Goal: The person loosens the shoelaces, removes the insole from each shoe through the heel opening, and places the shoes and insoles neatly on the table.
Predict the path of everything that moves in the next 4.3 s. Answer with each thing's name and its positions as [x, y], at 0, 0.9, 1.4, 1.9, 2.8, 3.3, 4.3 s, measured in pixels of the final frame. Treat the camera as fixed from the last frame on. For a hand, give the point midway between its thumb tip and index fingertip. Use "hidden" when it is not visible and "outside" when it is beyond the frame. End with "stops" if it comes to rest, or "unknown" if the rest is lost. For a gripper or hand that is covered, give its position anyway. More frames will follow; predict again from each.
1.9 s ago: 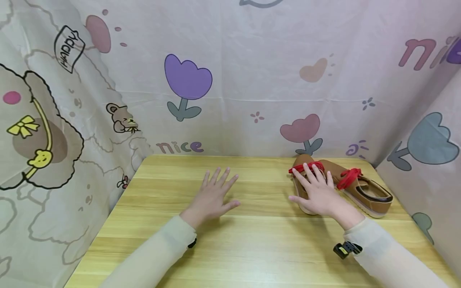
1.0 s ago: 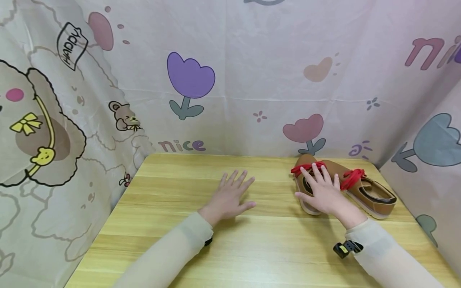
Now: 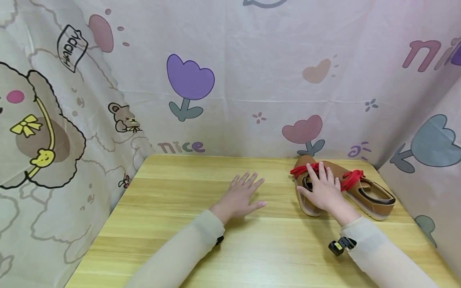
brown leather shoe: [308, 184] [308, 184] [307, 185] [308, 186] [306, 189] [305, 196] [301, 205]
red shoelace: [303, 170] [303, 170] [303, 170] [303, 170] [299, 175] [296, 181] [290, 192]
left hand: [261, 192] [271, 192] unknown
right hand: [299, 177] [304, 173] [307, 172] [305, 177] [305, 184] [302, 191] [293, 200]

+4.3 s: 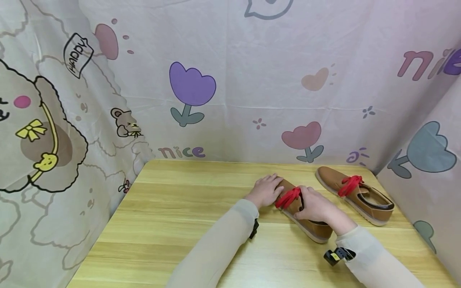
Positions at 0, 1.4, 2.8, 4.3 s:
brown leather shoe: [301, 210] [289, 210] [276, 208] [256, 209]
red shoelace: [290, 197] [279, 199] [271, 201] [251, 204]
left hand: [281, 183] [265, 187] [252, 195] [229, 203]
right hand: [293, 205] [282, 202] [281, 205] [266, 205]

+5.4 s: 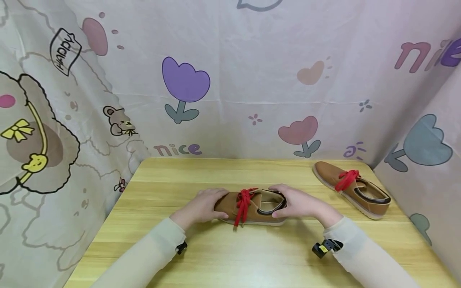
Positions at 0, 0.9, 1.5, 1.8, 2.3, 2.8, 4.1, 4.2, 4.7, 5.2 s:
red shoelace: [244, 203] [243, 204] [243, 204] [242, 204] [242, 203] [241, 202] [241, 201] [243, 198] [246, 193] [244, 197]
right hand: [266, 203] [262, 191] [238, 189] [234, 193] [237, 192] [240, 188] [240, 189] [242, 184] [261, 157] [267, 164]

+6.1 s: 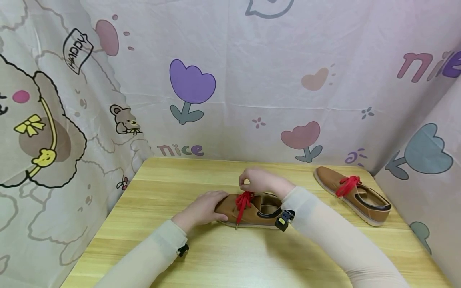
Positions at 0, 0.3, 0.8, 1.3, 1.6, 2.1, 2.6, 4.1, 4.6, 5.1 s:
red shoelace: [244, 201] [244, 202] [246, 201] [249, 194] [251, 192] [248, 196] [248, 196] [242, 206] [245, 197] [249, 192]
right hand: [238, 191] [241, 194] [246, 192] [249, 173] [257, 160] [261, 155] [253, 168] [239, 206] [244, 192] [247, 179]

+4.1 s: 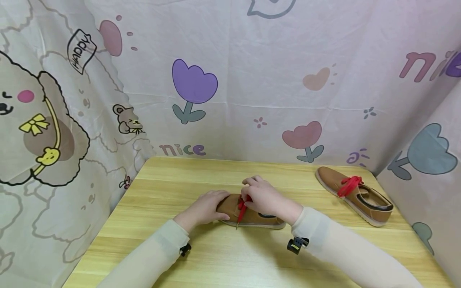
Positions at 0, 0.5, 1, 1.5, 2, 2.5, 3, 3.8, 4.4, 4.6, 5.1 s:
red shoelace: [243, 206] [247, 196] [250, 192] [253, 189] [251, 192] [251, 192] [250, 195] [250, 193] [253, 190] stops
right hand: [241, 205] [246, 191] [249, 179] [265, 151] [277, 149] [260, 172] [251, 187] [254, 187] [263, 160] [270, 150] [284, 140]

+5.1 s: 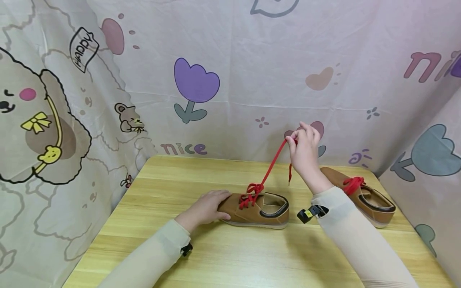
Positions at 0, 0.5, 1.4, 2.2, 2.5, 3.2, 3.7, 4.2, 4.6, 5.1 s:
red shoelace: [257, 189] [259, 188] [262, 188] [258, 195] [258, 195] [258, 195] [258, 195] [251, 196] stops
right hand: [286, 140] [294, 134] [307, 129] [292, 139] [286, 145] [270, 165] [257, 185] [252, 202] [253, 204] [255, 193]

